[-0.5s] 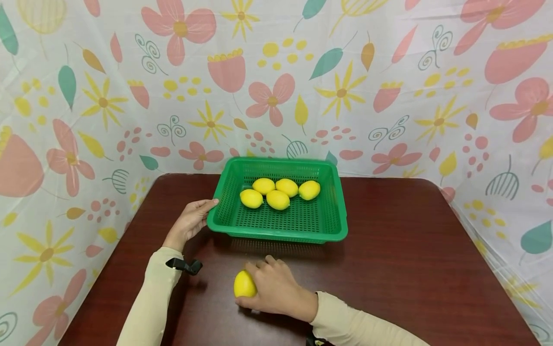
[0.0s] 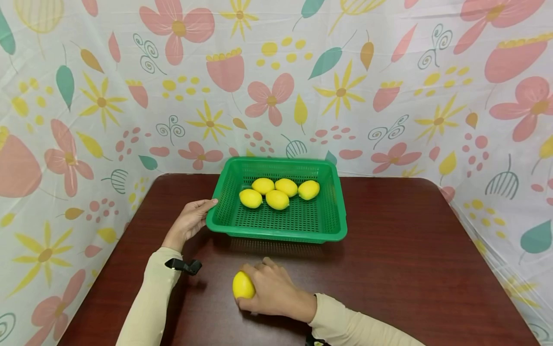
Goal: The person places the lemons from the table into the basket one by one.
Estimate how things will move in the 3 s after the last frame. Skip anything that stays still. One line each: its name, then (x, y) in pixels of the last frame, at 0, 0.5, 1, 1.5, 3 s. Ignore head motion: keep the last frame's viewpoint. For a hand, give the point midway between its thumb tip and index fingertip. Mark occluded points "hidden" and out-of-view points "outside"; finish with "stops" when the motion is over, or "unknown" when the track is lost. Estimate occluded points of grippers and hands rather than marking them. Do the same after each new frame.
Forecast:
yellow lemon: (244, 286) (249, 284) (258, 266) (287, 221) (298, 197)
right hand: (249, 287) (251, 286) (260, 266) (290, 220) (301, 198)

